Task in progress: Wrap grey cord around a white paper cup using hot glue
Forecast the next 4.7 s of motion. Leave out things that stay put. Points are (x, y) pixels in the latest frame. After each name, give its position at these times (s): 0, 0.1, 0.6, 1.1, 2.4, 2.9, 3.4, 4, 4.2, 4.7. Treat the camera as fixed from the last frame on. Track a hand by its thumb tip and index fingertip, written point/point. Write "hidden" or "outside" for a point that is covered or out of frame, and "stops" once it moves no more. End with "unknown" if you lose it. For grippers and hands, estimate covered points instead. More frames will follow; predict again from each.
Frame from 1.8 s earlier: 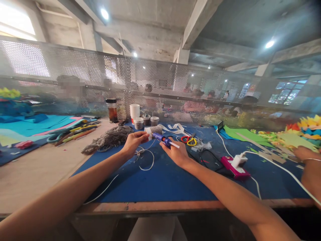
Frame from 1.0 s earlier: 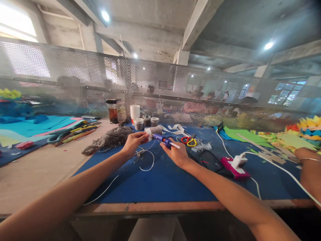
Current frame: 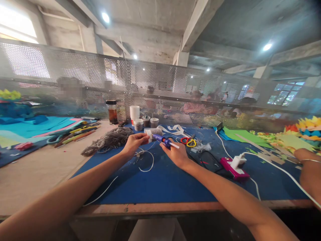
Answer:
blue hot glue gun: (164, 141) (164, 141) (166, 140) (164, 141) (163, 142) (163, 141) (165, 140) (164, 141) (163, 144) (164, 150)
left hand: (150, 137)/(150, 136) (151, 137)/(151, 137) (152, 139)/(152, 138) (151, 138)/(151, 136) (148, 136)/(148, 135) (149, 136)/(149, 136) (151, 138)/(151, 138) (144, 133)/(144, 133) stops
right hand: (162, 145)/(167, 143) (162, 144)/(167, 143) (163, 143)/(168, 141) (162, 144)/(167, 142) (161, 146)/(166, 144) (162, 145)/(166, 144) (163, 144)/(167, 142) (166, 146)/(167, 140) (168, 149)/(168, 143) (170, 153)/(169, 148)

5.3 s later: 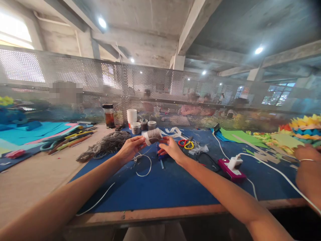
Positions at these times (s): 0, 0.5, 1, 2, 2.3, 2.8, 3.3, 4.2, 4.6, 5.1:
cord-wrapped white paper cup: (152, 137) (151, 137) (153, 136) (154, 140) (155, 141) (157, 141) (157, 141) (158, 144) (158, 145) (157, 142)
strand of grey cord: (143, 162) (144, 161) (145, 162) (150, 163) (150, 163) (151, 163) stops
left hand: (145, 139)/(146, 138) (145, 139)/(146, 138) (146, 139)/(147, 138) (150, 144)/(150, 144) (150, 144)/(151, 145) (151, 145)/(152, 146) (152, 146)/(153, 147) (152, 147)/(154, 149) (153, 147)/(155, 148) (151, 146)/(153, 144)
right hand: (160, 145)/(161, 138) (156, 148)/(156, 148) (156, 146)/(155, 145) (156, 132)/(156, 133) (156, 131)/(156, 132) (157, 132)/(157, 133) (157, 134)/(158, 135) (158, 136)/(158, 138) (158, 136)/(158, 139) (159, 134)/(159, 139)

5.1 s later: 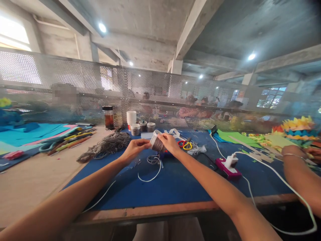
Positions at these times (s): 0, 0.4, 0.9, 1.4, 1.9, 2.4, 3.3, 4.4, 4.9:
cord-wrapped white paper cup: (157, 142) (156, 142) (152, 138) (150, 136) (145, 134) (143, 133) (147, 135) (149, 137) (150, 140)
blue hot glue gun: (163, 155) (163, 155) (163, 155) (163, 155) (163, 155) (163, 155) (162, 150) (169, 136) (162, 141)
strand of grey cord: (153, 163) (154, 162) (152, 163) (152, 161) (155, 158) (153, 160) (156, 155) stops
left hand: (151, 145)/(153, 144) (151, 144)/(152, 145) (146, 139)/(147, 139) (144, 138)/(145, 137) (140, 135)/(140, 135) (139, 134)/(139, 134) (142, 137)/(142, 136) (145, 141)/(145, 141) (146, 143)/(146, 140)
right hand: (159, 134)/(159, 139) (157, 136)/(157, 138) (155, 138)/(160, 132) (156, 143)/(158, 133) (158, 141)/(157, 139) (157, 143)/(156, 144) (171, 154)/(165, 149) (171, 144)/(170, 139) (161, 147)/(161, 147)

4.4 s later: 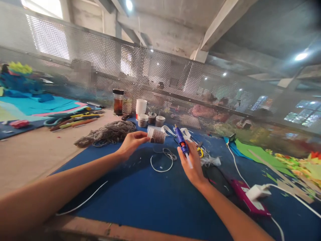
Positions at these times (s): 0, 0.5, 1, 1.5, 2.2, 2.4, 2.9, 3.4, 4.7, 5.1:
cord-wrapped white paper cup: (156, 135) (156, 138) (158, 139) stops
blue hot glue gun: (182, 141) (171, 146) (171, 149) (171, 148) (170, 149) (170, 149) (170, 150) stops
left hand: (150, 139)/(150, 138) (152, 142)/(152, 137) (153, 144)/(153, 142) stops
right hand: (181, 150)/(181, 143) (168, 152)/(168, 150) (167, 154)/(169, 154) (168, 154)/(169, 153) (168, 154)/(169, 152) (167, 154)/(169, 152) (167, 155)/(168, 153) (167, 156)/(168, 155) stops

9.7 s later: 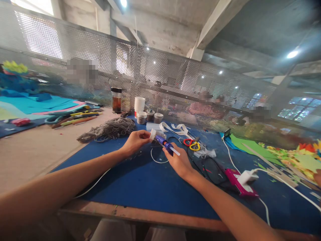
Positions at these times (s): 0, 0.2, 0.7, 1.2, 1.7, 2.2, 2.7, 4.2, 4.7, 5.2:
cord-wrapped white paper cup: (157, 136) (157, 136) (157, 136) (157, 136) (157, 136) (157, 136) (157, 136) (155, 135) (150, 129) (150, 127)
blue hot glue gun: (166, 144) (166, 145) (164, 147) (165, 146) (166, 145) (165, 146) (164, 147) (174, 139) (153, 166) (151, 169)
left hand: (152, 140)/(153, 138) (152, 140)/(153, 138) (152, 139)/(152, 137) (152, 140)/(153, 138) (153, 141)/(153, 138) (152, 140)/(152, 137) (152, 140)/(153, 137) (149, 137)/(150, 134) (145, 133)/(145, 130) (145, 131)/(144, 128)
right hand: (165, 149)/(167, 150) (165, 150)/(167, 150) (164, 151)/(166, 151) (165, 150)/(167, 150) (165, 149)/(167, 150) (164, 151)/(166, 151) (164, 152)/(166, 150) (172, 143)/(174, 141) (157, 170)/(155, 158) (159, 174)/(152, 163)

